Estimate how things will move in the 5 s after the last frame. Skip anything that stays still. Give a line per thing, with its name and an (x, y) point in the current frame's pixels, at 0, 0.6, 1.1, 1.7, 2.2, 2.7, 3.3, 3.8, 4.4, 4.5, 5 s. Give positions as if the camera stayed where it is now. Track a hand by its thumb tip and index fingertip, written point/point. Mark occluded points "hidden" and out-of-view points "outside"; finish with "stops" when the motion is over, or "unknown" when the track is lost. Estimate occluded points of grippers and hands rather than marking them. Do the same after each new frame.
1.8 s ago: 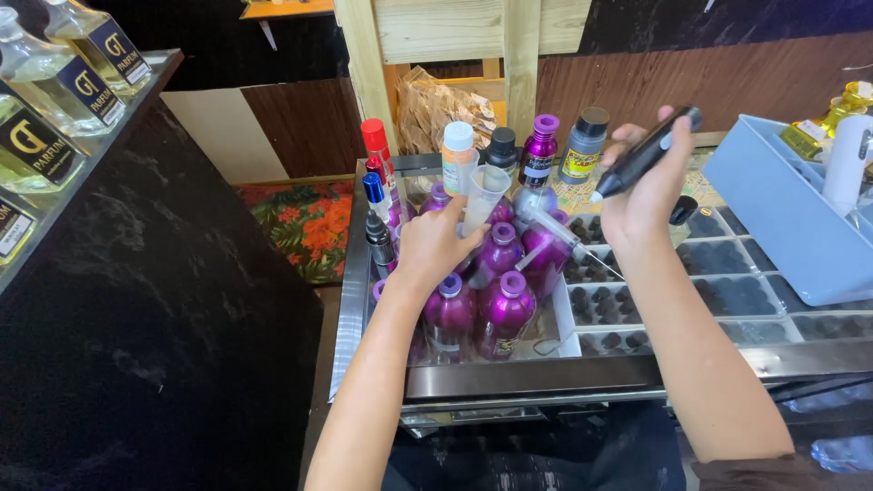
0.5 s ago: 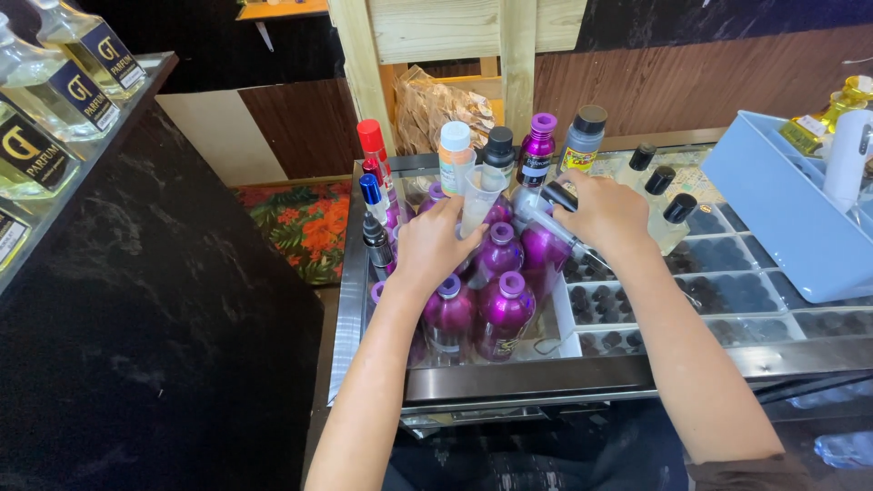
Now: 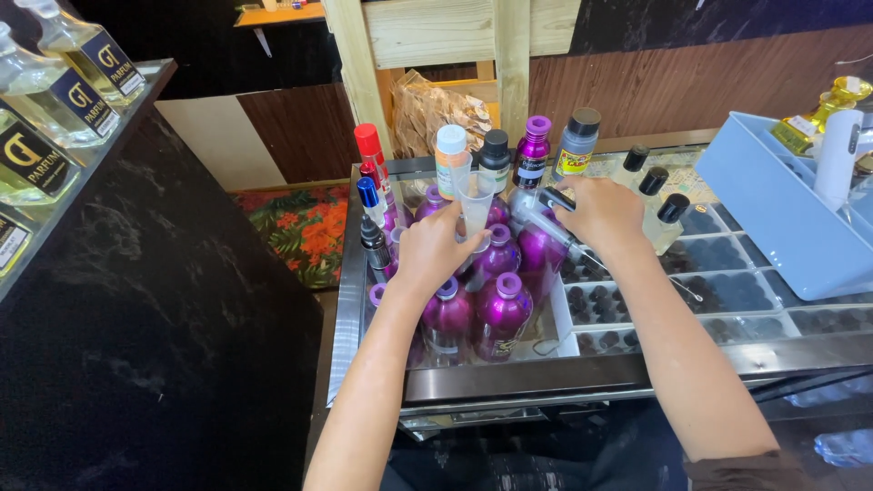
black handheld mixer with wire whisk: (567, 205) (585, 216) stops
clear plastic measuring cylinder: (475, 205) (476, 207) (479, 199) (493, 184) stops
left hand: (486, 235)/(460, 235) (476, 245)/(462, 231) (487, 233)/(472, 211) (483, 231)/(470, 244) (495, 233)/(482, 252) (505, 239)/(483, 261) (511, 244)/(490, 268) stops
right hand: (556, 210)/(558, 192) (499, 250)/(487, 247) (511, 246)/(495, 250) (517, 238)/(501, 230) (484, 255)/(491, 254) (443, 229)/(434, 216) (404, 199)/(399, 166) (385, 182)/(394, 139) (375, 185)/(379, 159) (375, 185)/(378, 159) (380, 190)/(387, 160)

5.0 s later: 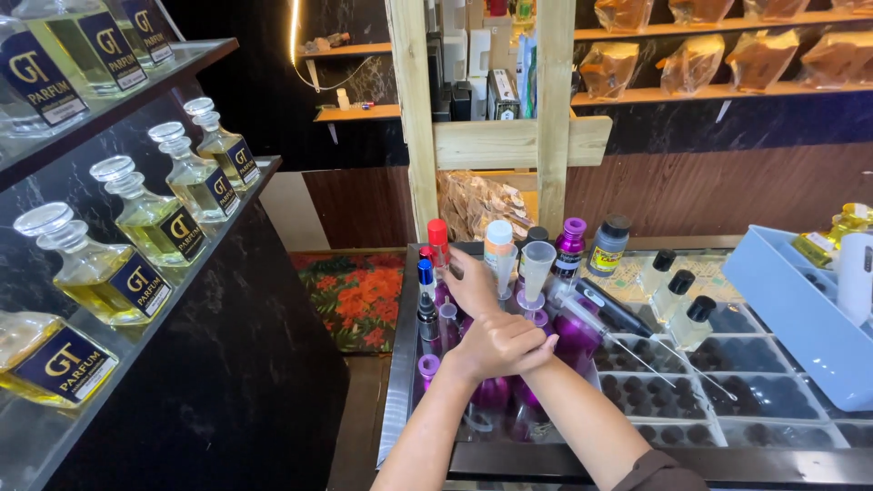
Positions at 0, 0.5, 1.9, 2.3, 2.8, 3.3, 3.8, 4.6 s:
clear perfume bottle with red markings: (441, 258) (453, 275) (522, 320) (536, 331) (544, 330) (545, 332) (540, 325) (539, 323)
red spray cap with dip tube: (438, 232) (452, 248) (524, 293) (548, 307) (562, 306) (567, 309) (561, 304) (560, 300)
left hand: (552, 332)/(527, 350) (550, 330)/(525, 348) (538, 330)/(511, 294) (553, 339)/(531, 316) (558, 347)/(544, 321) (560, 351)/(542, 331) (556, 342)/(533, 324) (558, 339)/(532, 324)
right hand: (432, 271)/(440, 246) (446, 285)/(456, 260) (523, 341)/(526, 306) (543, 318)/(554, 291) (557, 312)/(554, 295) (552, 315)/(573, 289) (545, 319)/(582, 268) (555, 313)/(585, 266)

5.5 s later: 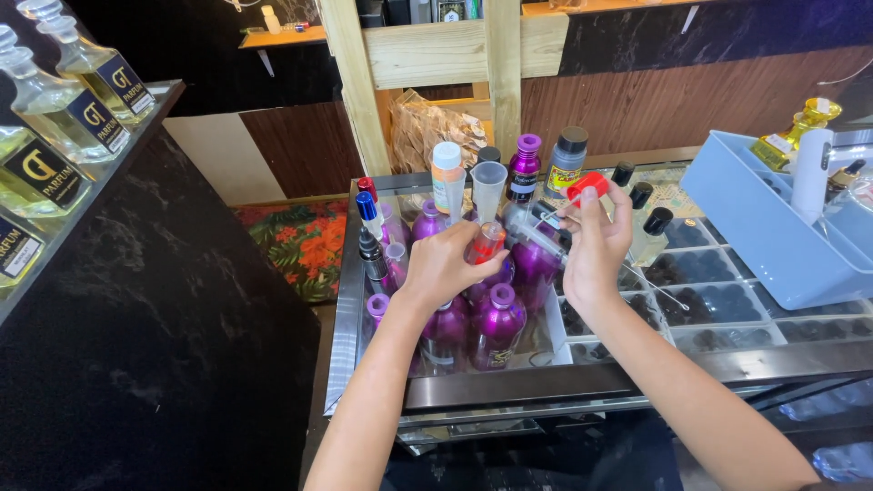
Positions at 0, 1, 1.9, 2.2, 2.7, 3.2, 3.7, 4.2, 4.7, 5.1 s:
clear perfume bottle with red markings: (486, 244) (476, 239) (477, 239) (476, 240) (470, 237) stops
red spray cap with dip tube: (588, 188) (528, 241) (518, 246) stops
left hand: (504, 260)/(478, 249) (497, 247)/(468, 241) (497, 248)/(472, 241) (496, 249)/(469, 241) (493, 250)/(466, 239) (494, 253)/(467, 237) (510, 269)/(483, 274) (524, 300)/(495, 291) (532, 309)/(500, 305) (527, 294)/(499, 294)
right hand: (590, 192)/(600, 182) (526, 251)/(523, 232) (523, 233)/(532, 188) (523, 223)/(526, 209) (485, 277)/(485, 273) (485, 282)/(483, 278) (475, 291)/(486, 288) (459, 295)/(466, 262) (463, 269)/(451, 258) (398, 268)/(394, 264)

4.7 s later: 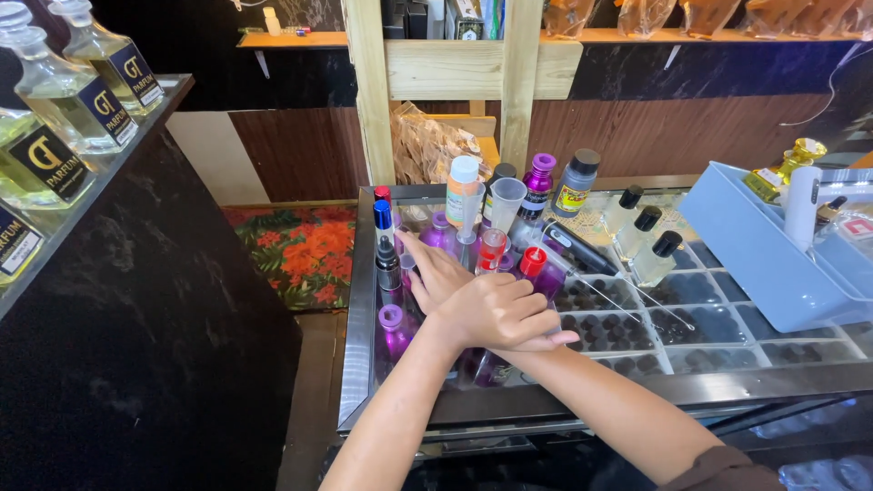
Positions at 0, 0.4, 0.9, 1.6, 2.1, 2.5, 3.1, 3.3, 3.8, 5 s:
clear perfume bottle with red markings: (491, 250) (491, 250) (491, 250) (496, 269) (494, 251) (494, 254) (490, 254) (491, 253) (491, 255) (488, 262)
small clear plastic funnel: (408, 263) hidden hidden (506, 249) (511, 216) (502, 228) (494, 227) (494, 227) (494, 227) (492, 236)
left hand: (566, 326)/(531, 320) (561, 310)/(530, 309) (518, 247)/(511, 238) (499, 242)/(490, 227) (511, 266)/(490, 243) (508, 264)/(490, 245) (506, 266)/(485, 244) (504, 265)/(483, 245) (506, 267)/(485, 244) (507, 278)/(480, 256)
right hand: (488, 283)/(475, 271) (410, 278)/(407, 274) (453, 305)/(457, 291) (503, 258)/(504, 239) (516, 209)/(507, 213) (506, 217)/(499, 223) (549, 209)/(570, 188) (540, 236)/(580, 203) (536, 258)/(547, 225) (490, 218)/(519, 189)

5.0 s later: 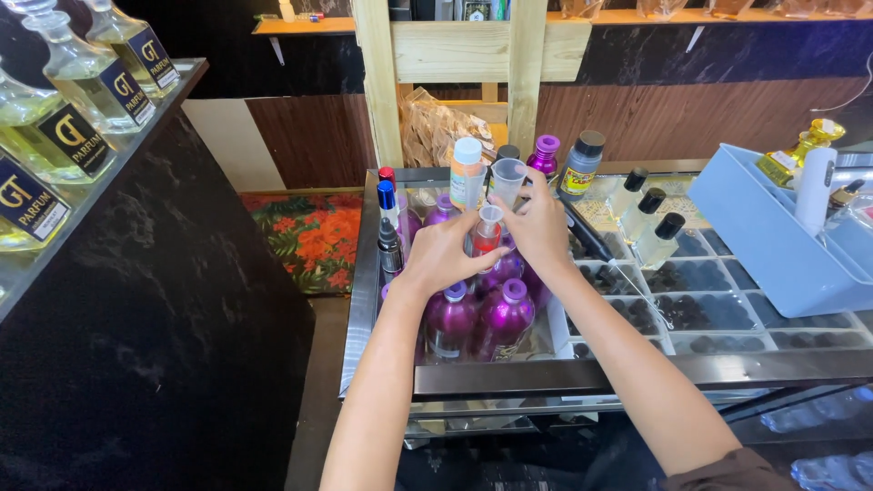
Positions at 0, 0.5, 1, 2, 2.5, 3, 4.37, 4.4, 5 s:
clear plastic measuring cylinder: (506, 184) (515, 202) (514, 198) (510, 192) stops
clear perfume bottle with red markings: (486, 241) (488, 245) (485, 251) (481, 257) stops
left hand: (505, 257)/(479, 235) (506, 255)/(483, 234) (503, 247)/(483, 223) (495, 234)/(486, 221) stops
right hand: (489, 199)/(519, 170) (495, 222)/(516, 193) (499, 213)/(523, 182) (502, 209)/(517, 169) (507, 206)/(511, 172) (508, 205)/(508, 173) (516, 201)/(509, 170) stops

